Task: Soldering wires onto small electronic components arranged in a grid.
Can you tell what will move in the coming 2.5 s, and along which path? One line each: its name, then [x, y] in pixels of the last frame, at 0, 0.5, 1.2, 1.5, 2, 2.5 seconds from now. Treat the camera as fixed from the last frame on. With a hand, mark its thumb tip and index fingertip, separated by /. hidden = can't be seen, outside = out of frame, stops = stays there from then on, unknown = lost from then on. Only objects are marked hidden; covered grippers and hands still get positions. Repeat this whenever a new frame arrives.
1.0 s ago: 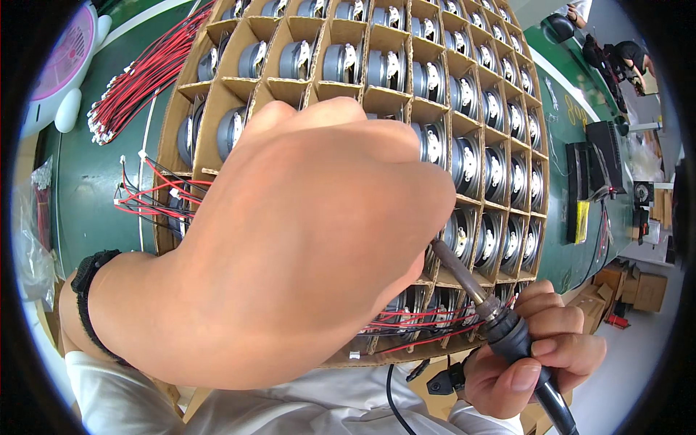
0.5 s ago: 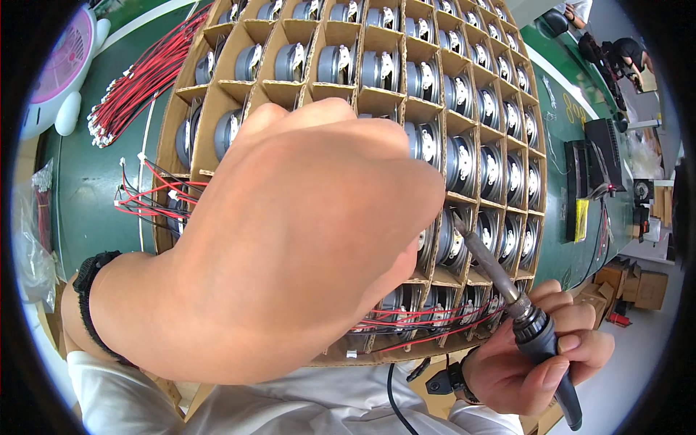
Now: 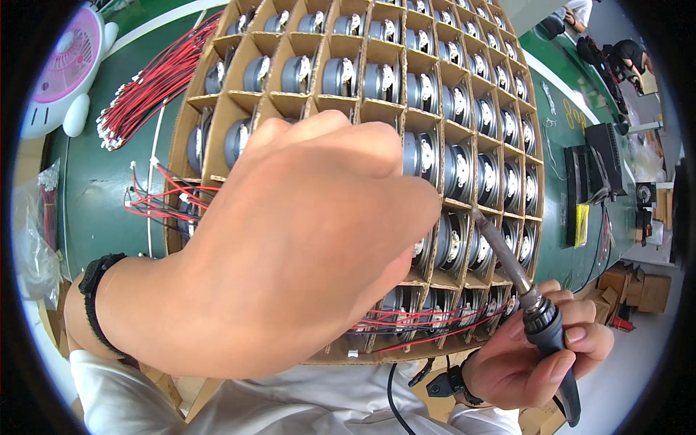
black-handled soldering iron: [541, 318] [553, 303] [549, 300] [549, 308] [545, 320] [528, 337]
red and black wire with white connector: hidden hidden [105, 121] [119, 170] [414, 227] [458, 182]
left hand: [377, 235]/[384, 237] [225, 44]/[221, 41] [128, 49]/[129, 65] [186, 39]/[187, 62] [405, 242]/[416, 236] [413, 246]/[424, 235]
right hand: [564, 365]/[571, 334] [586, 330]/[579, 321] [580, 325]/[570, 309] [575, 341]/[576, 314] [575, 350]/[578, 328] [553, 369]/[559, 351]

